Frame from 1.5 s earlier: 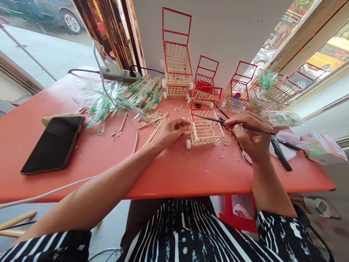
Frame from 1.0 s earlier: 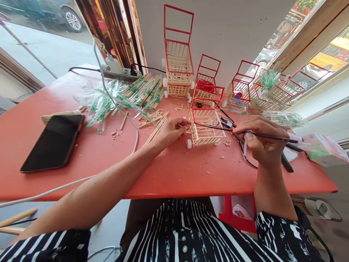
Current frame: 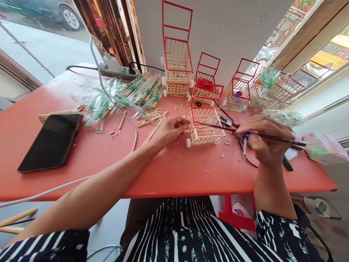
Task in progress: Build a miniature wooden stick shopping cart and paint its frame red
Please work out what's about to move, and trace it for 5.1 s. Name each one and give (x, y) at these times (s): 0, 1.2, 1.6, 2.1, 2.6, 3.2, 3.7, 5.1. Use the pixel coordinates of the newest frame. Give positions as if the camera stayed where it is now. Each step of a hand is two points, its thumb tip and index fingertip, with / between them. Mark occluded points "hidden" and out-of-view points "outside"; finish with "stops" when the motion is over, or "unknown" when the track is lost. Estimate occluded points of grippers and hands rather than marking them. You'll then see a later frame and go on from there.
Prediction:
long thin dark paintbrush: (251, 133) (261, 132) (256, 126) (258, 126) (257, 125) (256, 126) (262, 126) (267, 135)
right hand: (245, 133)/(236, 133) (255, 127)/(244, 130) (254, 119)/(244, 124) (255, 120)/(245, 125) (255, 119)/(245, 122) (255, 120)/(245, 121) (260, 120)/(250, 122) (259, 130)/(250, 132)

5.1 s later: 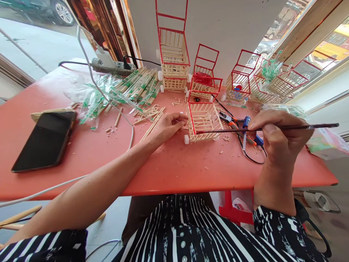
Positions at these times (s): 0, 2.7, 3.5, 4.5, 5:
long thin dark paintbrush: (267, 129) (287, 124) (278, 124) (293, 123) (296, 124)
right hand: (259, 124)/(249, 126) (285, 122)/(274, 117) (273, 122)/(264, 121) (286, 122)/(276, 118) (292, 122)/(281, 120)

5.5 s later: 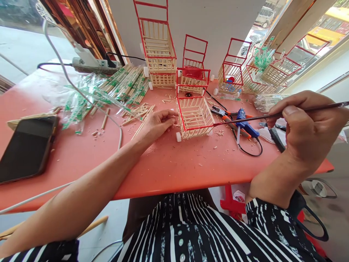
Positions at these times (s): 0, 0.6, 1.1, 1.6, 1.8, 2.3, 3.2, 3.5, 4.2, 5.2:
long thin dark paintbrush: (285, 114) (285, 116) (285, 120) (285, 119) (286, 119) (285, 122) (284, 128) (282, 129) (283, 128) (281, 133)
right hand: (283, 111)/(267, 109) (269, 111)/(259, 118) (270, 119)/(260, 120) (272, 118)/(262, 119) (271, 118)/(262, 118) (267, 120)/(260, 120) (266, 125)/(261, 126) (264, 127)/(262, 125) (259, 124)/(256, 129) (258, 125)/(253, 131)

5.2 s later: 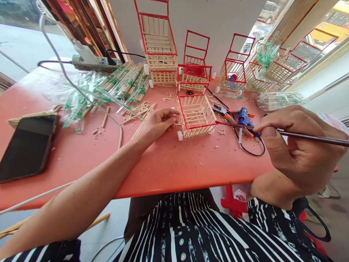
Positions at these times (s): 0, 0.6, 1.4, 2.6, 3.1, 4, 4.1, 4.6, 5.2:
long thin dark paintbrush: (287, 134) (286, 133) (276, 134) (300, 60) (223, 54) (219, 59) (224, 57) (280, 77) (257, 88)
right hand: (263, 125)/(257, 132) (260, 128)/(255, 132) (249, 128)/(245, 134) (278, 55)/(280, 61) (213, 53)/(215, 57) (211, 57)/(213, 61) (217, 53)/(218, 57) (277, 77)/(271, 79) (246, 87)/(240, 93)

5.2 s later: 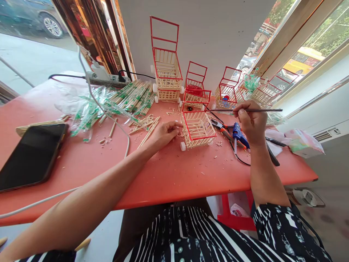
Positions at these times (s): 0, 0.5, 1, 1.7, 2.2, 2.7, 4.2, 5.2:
long thin dark paintbrush: (245, 110) (247, 114) (244, 117) (248, 122) (251, 120) (253, 121) (266, 124) (277, 124)
right hand: (237, 109)/(233, 112) (240, 114)/(234, 117) (237, 116)/(231, 120) (239, 120)/(233, 125) (241, 119)/(237, 124) (243, 119)/(238, 123) (251, 123)/(245, 127) (259, 125)/(253, 128)

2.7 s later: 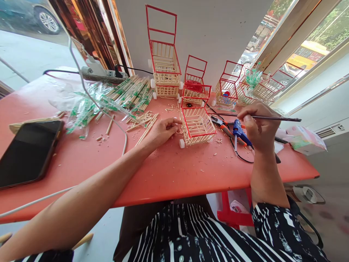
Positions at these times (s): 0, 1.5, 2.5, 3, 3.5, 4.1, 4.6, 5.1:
long thin dark paintbrush: (255, 116) (268, 120) (280, 119) (281, 121) (278, 124) (270, 112) (269, 111) (273, 115)
right hand: (244, 114)/(239, 119) (253, 118)/(246, 123) (261, 121)/(255, 124) (260, 121)/(254, 126) (257, 124)/(252, 130) (259, 112)/(251, 116) (256, 109)/(245, 115) (257, 112)/(245, 119)

